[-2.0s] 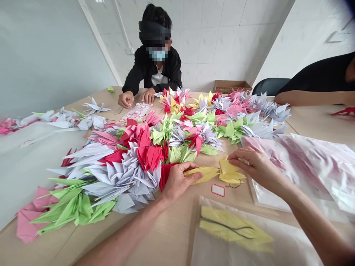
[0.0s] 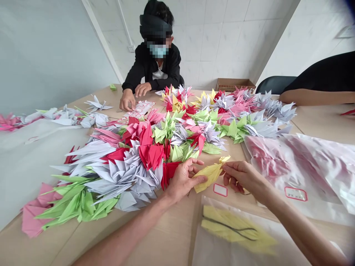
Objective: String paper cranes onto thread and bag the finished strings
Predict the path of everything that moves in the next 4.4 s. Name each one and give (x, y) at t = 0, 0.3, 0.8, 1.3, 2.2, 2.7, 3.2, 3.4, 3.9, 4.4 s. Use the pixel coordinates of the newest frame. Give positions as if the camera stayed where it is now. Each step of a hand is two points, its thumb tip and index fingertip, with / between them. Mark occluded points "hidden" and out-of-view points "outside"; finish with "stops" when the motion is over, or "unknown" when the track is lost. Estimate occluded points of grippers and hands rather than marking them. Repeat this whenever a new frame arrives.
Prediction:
string of yellow paper cranes: (211, 174) (212, 176) (214, 174) (215, 177) (222, 170) (223, 169) (222, 169) (221, 171) (220, 170) (219, 169)
left hand: (209, 179)/(203, 165) (211, 179)/(204, 166) (210, 180)/(203, 166) (213, 183)/(206, 169) (214, 187)/(207, 166) (211, 181)/(205, 164) (210, 183)/(205, 165) (210, 183)/(206, 165) (210, 181)/(205, 165) (209, 179)/(204, 164)
right hand: (221, 165)/(225, 181) (215, 170)/(225, 184) (221, 169)/(229, 182) (220, 165)/(219, 172) (233, 158)/(232, 162) (237, 157)/(234, 160) (238, 156)/(235, 160) (234, 158)/(232, 161) (233, 160)/(231, 163) (232, 164)/(229, 167)

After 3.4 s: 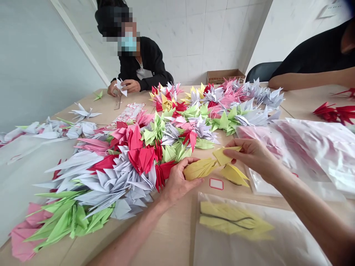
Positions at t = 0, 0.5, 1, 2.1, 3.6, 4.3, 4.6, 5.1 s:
left hand: (204, 180)/(199, 161) (203, 178)/(198, 161) (202, 176)/(196, 161) (206, 180)/(199, 162) (211, 170)/(204, 152) (210, 175)/(207, 160) (208, 176)/(208, 163) (209, 188)/(200, 155)
right hand: (225, 151)/(224, 155) (224, 153)/(223, 157) (224, 158)/(221, 161) (218, 157)/(219, 161) (219, 168)/(219, 174) (226, 165)/(223, 169) (235, 159)/(235, 163) (232, 151)/(224, 149)

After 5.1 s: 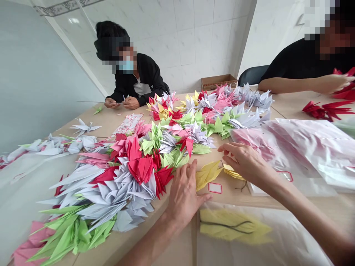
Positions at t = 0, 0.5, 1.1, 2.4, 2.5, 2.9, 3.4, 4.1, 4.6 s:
string of yellow paper cranes: (211, 173) (208, 175) (207, 172) (211, 171) (210, 169) (218, 161) (211, 161) (211, 162) (219, 165)
left hand: (208, 193)/(197, 160) (200, 190)/(199, 175) (202, 182)/(198, 161) (198, 182)/(198, 165) (200, 183)/(199, 162) (219, 169)/(215, 149) (212, 158)/(211, 155) (210, 158)/(214, 150) (216, 177)/(218, 156)
right hand: (226, 155)/(220, 153) (220, 164)/(219, 170) (219, 165)/(219, 171) (237, 179)/(232, 169) (232, 172)/(229, 168) (224, 164)/(218, 157) (229, 160)/(224, 159) (233, 149)/(242, 156) (238, 141)/(240, 148)

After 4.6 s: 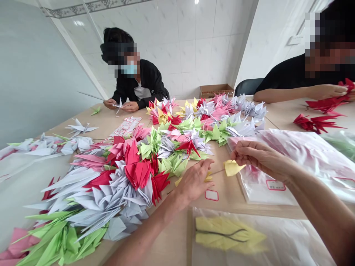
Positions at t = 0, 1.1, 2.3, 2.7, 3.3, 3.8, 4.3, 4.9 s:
string of yellow paper cranes: (216, 172) (211, 177) (219, 180) (218, 174) (209, 181) stops
left hand: (214, 184)/(216, 163) (222, 183)/(221, 160) (218, 195)/(224, 157) (221, 186)/(214, 148) (206, 195)/(204, 182) (204, 194)/(200, 185) stops
right hand: (235, 149)/(237, 156) (220, 164)/(224, 173) (236, 156)/(244, 160) (219, 175)/(224, 176) (224, 169)/(227, 177) (225, 164)/(230, 173) stops

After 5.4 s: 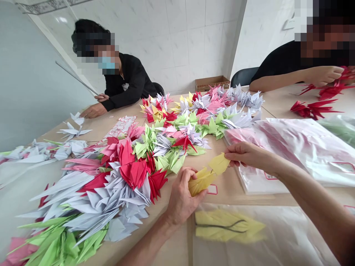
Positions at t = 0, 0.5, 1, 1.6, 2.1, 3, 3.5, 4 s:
string of yellow paper cranes: (207, 176) (206, 176) (207, 176) (201, 178) (200, 178) (202, 178) (201, 181) (201, 176)
left hand: (203, 189)/(196, 181) (201, 187)/(196, 181) (201, 186)/(201, 174) (203, 185)/(198, 171) (201, 185)/(195, 171) (200, 187)/(197, 175) (205, 189)/(197, 173) (197, 196)/(193, 175)
right hand: (224, 158)/(230, 165) (223, 161)/(224, 168) (224, 165)/(224, 170) (215, 171)/(215, 171) (213, 174)/(214, 178) (243, 145)/(247, 150) (210, 175)/(214, 178) (214, 168)/(219, 173)

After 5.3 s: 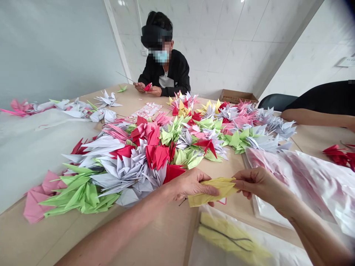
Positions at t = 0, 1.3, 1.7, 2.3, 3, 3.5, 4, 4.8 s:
string of yellow paper cranes: (213, 191) (217, 191) (220, 187) (221, 192) (215, 191) (214, 188) (209, 178) (205, 168)
left hand: (226, 195)/(223, 194) (224, 195)/(219, 191) (224, 189)/(220, 190) (232, 191)/(224, 190) (219, 191)/(220, 187) (221, 192)/(214, 186) (219, 178)/(215, 172) (207, 162)/(206, 158)
right hand: (231, 185)/(231, 191) (227, 186)/(231, 193) (225, 177)/(226, 184) (226, 178)/(226, 183) (254, 169)/(250, 175) (255, 166)/(253, 171) unknown

